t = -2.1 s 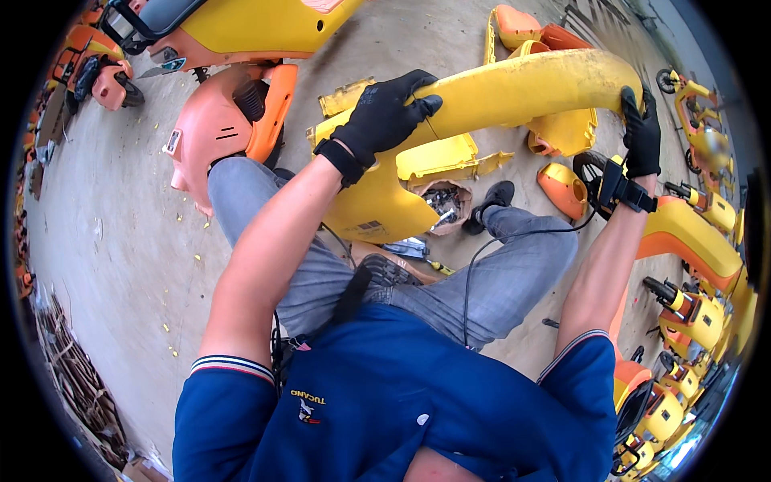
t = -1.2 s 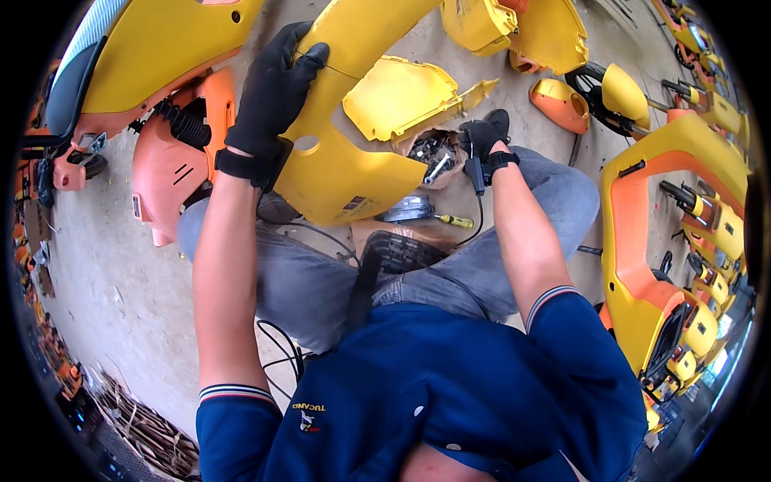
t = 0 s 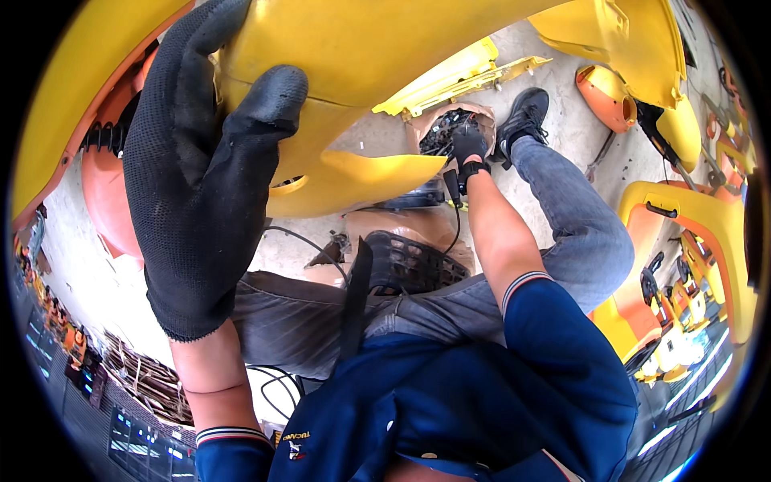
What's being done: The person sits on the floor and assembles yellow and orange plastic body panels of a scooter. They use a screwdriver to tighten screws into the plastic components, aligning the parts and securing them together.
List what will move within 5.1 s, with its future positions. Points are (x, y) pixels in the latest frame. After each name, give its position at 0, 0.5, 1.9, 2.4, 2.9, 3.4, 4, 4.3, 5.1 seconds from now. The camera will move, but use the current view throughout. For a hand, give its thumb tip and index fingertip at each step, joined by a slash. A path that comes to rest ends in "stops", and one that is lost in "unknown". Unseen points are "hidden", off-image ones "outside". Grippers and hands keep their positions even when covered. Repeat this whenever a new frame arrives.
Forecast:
long curved yellow scooter panel: (337, 54) (334, 43) (322, 40) (325, 38) (320, 42) (332, 37) (322, 33) (340, 26) (328, 38)
left hand: (280, 84)/(249, 12) (303, 40)/outside (268, 56)/outside (272, 56)/outside (264, 60)/(240, 4) (281, 60)/outside (293, 84)/(266, 9) (298, 86)/(252, 10) (277, 112)/(245, 27)
right hand: (456, 130)/(457, 133) (449, 133)/(453, 136) (429, 145)/(450, 132) (460, 125)/(464, 130) (437, 133)/(449, 127) (435, 139)/(439, 137) (465, 132)/(463, 130) (483, 108)/(482, 101) (423, 93)/(413, 78)

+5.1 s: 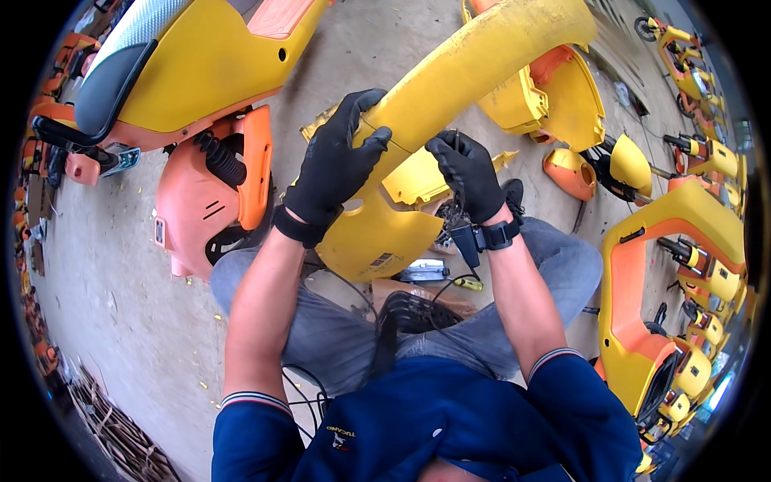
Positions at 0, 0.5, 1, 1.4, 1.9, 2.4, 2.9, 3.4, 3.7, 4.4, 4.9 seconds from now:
long curved yellow scooter panel: (410, 111) (412, 113) (385, 112) (384, 109) (345, 96) (316, 84) (316, 84) (319, 90) (319, 90) (322, 89) (326, 97)
thin metal screwdriver: (457, 142) (468, 146) (428, 147) (419, 154) (414, 192) (392, 190) (376, 185) stops
left hand: (386, 135)/(380, 100) (384, 137)/(376, 101) (356, 139)/(350, 107) (367, 137)/(351, 118) (325, 131)/(317, 113) (290, 124)/(287, 105) (294, 120)/(290, 100) (299, 122)/(294, 99) (299, 121)/(297, 98) (299, 121)/(295, 99) (306, 123)/(303, 104)
right hand: (437, 147)/(431, 144) (446, 148)/(440, 140) (400, 154)/(394, 142) (391, 161)/(388, 145) (396, 166)/(388, 155) (374, 162)/(366, 154) (357, 153)/(353, 148) (362, 149)/(355, 146) (363, 148)/(356, 146) (360, 150)/(356, 147) (360, 154)/(356, 147)

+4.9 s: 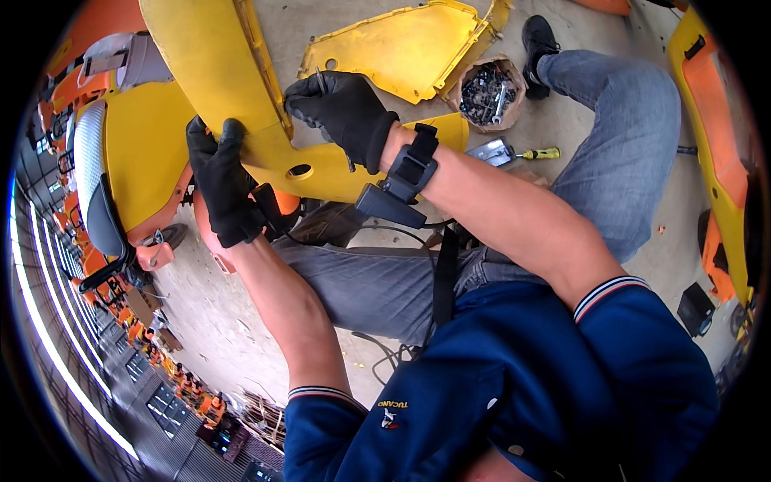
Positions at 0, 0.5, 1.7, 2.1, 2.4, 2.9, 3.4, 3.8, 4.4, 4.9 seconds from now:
thin metal screwdriver: (334, 118) (333, 112) (337, 103) (337, 104) (336, 104) (351, 107) (364, 110) (391, 110) (351, 98) (338, 96)
right hand: (291, 106)/(289, 100) (292, 105)/(294, 104) (296, 99)/(301, 96) (299, 102)/(298, 95) (299, 104)/(299, 97) (299, 102)/(302, 95) (333, 99)/(336, 84) (367, 98)/(367, 108) (356, 101)/(349, 94) (351, 103)/(342, 95)

